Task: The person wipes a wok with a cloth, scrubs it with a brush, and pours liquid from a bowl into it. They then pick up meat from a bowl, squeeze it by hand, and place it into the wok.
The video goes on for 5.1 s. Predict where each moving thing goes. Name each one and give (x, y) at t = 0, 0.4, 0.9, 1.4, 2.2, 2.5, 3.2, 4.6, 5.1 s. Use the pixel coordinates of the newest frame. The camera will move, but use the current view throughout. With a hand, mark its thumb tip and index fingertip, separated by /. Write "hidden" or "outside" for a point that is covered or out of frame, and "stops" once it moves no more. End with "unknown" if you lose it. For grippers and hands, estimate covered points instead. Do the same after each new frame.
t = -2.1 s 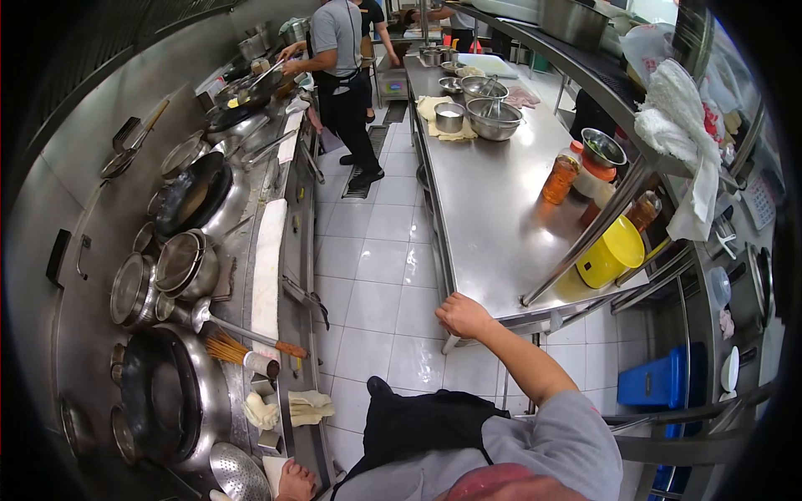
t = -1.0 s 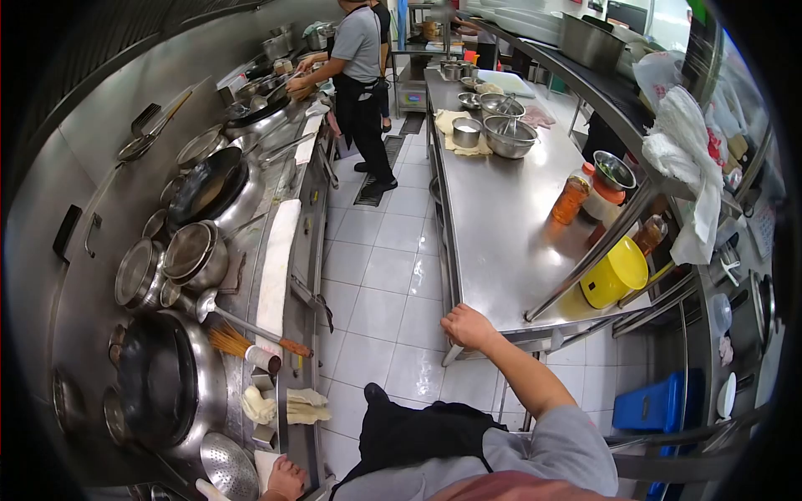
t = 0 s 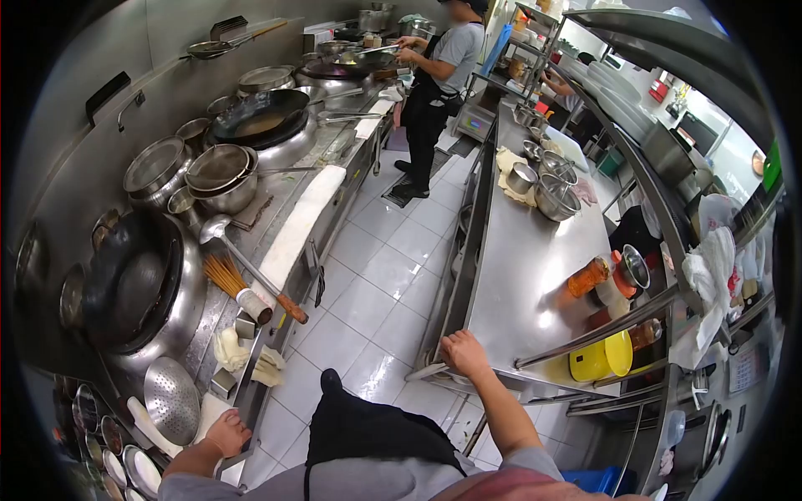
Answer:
left hand: (243, 445)/(245, 436) (242, 443)/(243, 438) (242, 435)/(241, 433) (231, 429)/(232, 425) (244, 438)/(243, 435) stops

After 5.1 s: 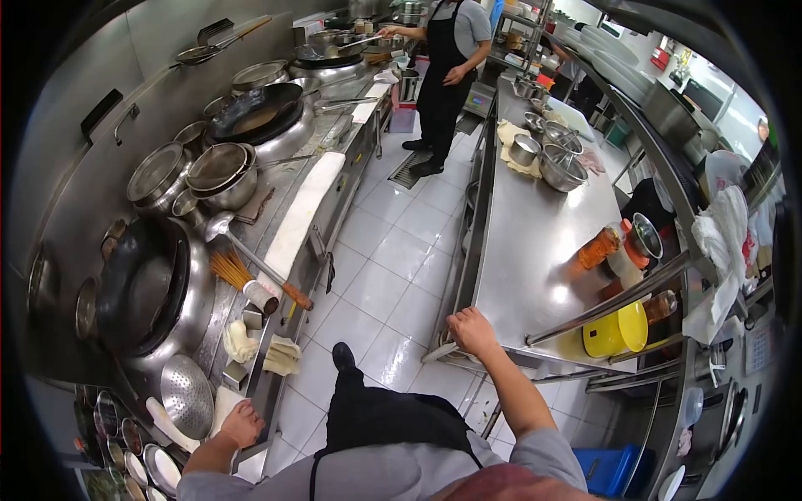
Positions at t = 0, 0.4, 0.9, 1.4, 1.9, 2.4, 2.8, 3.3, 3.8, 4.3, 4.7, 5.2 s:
steel ladle with wooden handle: (256, 261) (256, 261) (256, 261) (256, 261) (256, 261) (256, 261) (255, 253) (194, 211) (128, 161) (134, 169) (236, 248) (260, 261)
left hand: (256, 431)/(257, 426) (256, 430)/(257, 426) (256, 431)/(257, 425) (256, 431)/(257, 426) (256, 432)/(256, 426) (291, 429)/(280, 419) (297, 270)/(299, 276) (246, 252)/(245, 254) (136, 159)/(137, 162) (157, 169)/(157, 171) (290, 275)/(276, 275) (303, 279)/(298, 287)

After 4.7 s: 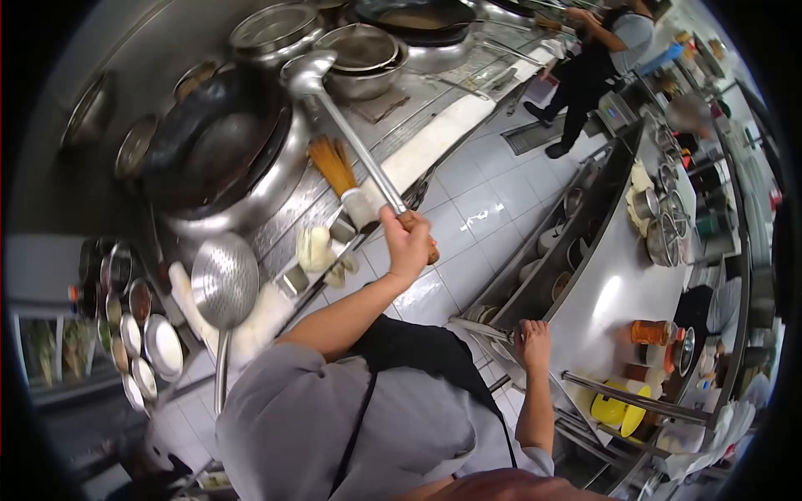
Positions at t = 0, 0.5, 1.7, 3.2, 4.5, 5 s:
steel ladle with wooden handle: (360, 150) (369, 168) (376, 164) stops
left hand: (421, 218)/(405, 210) (414, 213)/(402, 217) (362, 334)/(352, 324) (358, 346)/(357, 338) (327, 347)/(328, 348) (379, 340)/(378, 337)
right hand: (517, 331)/(522, 327) (517, 332)/(525, 328) (392, 343)/(394, 344) (432, 394)/(435, 392) (542, 318)/(540, 327) (541, 315)/(541, 324)

